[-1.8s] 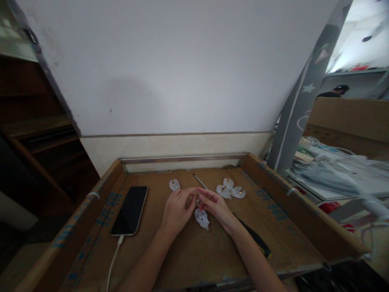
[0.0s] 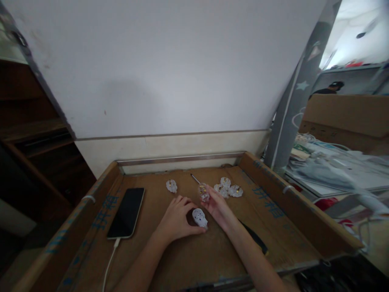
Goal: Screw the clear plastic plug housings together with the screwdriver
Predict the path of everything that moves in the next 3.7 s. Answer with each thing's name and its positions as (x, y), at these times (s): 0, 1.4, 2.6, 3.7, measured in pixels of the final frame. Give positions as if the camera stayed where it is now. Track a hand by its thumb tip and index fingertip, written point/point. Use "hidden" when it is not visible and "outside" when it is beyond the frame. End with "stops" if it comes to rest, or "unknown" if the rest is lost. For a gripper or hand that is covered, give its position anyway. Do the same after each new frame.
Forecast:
clear plastic plug housing cover: (204, 193) (193, 197) stops
clear plastic plug housing: (200, 217) (190, 197) (192, 196) (196, 198)
left hand: (206, 235)/(201, 211) (193, 206)/(192, 188) (191, 195)/(194, 191) (195, 205)/(194, 188)
right hand: (207, 188)/(203, 186) (195, 199)/(193, 193) (197, 194)/(194, 192) (199, 193)/(195, 192)

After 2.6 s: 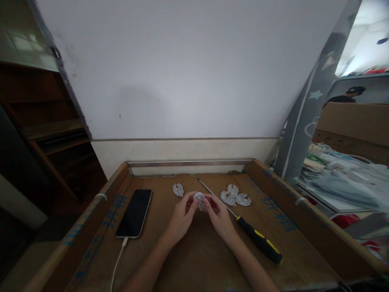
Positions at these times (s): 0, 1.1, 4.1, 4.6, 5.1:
clear plastic plug housing: (199, 201) (203, 203) (202, 219) stops
left hand: (198, 200)/(201, 196) (202, 210)/(201, 193) (202, 211)/(204, 208) (202, 210)/(204, 210) (203, 213)/(204, 213)

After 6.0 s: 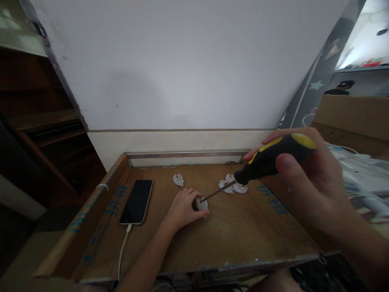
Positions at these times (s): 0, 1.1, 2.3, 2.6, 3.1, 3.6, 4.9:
black and yellow screwdriver: (257, 167) (228, 152) (223, 154) (221, 155) (216, 159) (220, 158) (212, 155)
right hand: (274, 158)/(266, 145) (228, 121)/(226, 126) (214, 126)/(218, 124) (222, 122)/(208, 120) (224, 126)/(205, 129) (219, 125)/(210, 130) (206, 126)/(204, 130)

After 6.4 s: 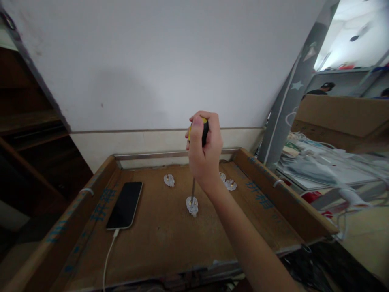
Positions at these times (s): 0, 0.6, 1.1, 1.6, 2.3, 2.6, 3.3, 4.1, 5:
black and yellow screwdriver: (198, 154) (190, 153) (196, 151) (200, 153) (197, 151) (228, 158) (235, 165) (241, 172) (249, 173)
clear plastic plug housing: (192, 206) (192, 206) (192, 205) (191, 203) (193, 203) (193, 205) (180, 179) stops
clear plastic plug housing: (215, 184) (215, 184) (215, 184) (215, 184) (215, 184) (215, 184) (215, 184) hidden (189, 203)
right hand: (195, 118)/(190, 122) (176, 123)/(176, 121) (187, 115)/(183, 119) (189, 114)/(193, 125) (181, 119)/(187, 130) (225, 122)/(226, 131) unknown

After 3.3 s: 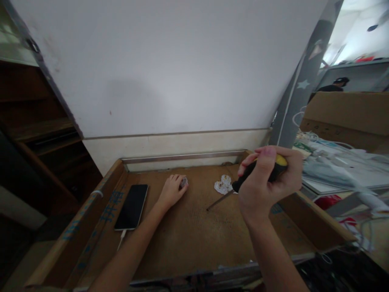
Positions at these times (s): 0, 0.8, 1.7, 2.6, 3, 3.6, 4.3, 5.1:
black and yellow screwdriver: (232, 170) (240, 176) (247, 177) (200, 153) (204, 159) (193, 164) (202, 165) (202, 162)
clear plastic plug housing: (220, 187) hidden (194, 207) stops

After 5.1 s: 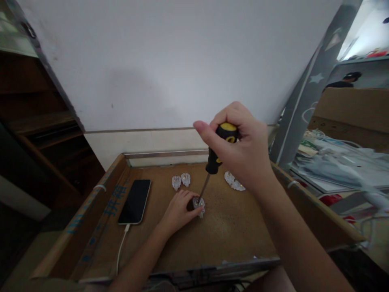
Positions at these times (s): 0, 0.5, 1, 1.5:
black and yellow screwdriver: (216, 157) (214, 165) (220, 168) (222, 167)
right hand: (198, 124)/(213, 139) (192, 131)/(213, 146) (213, 136)/(214, 150) (215, 125)/(219, 134)

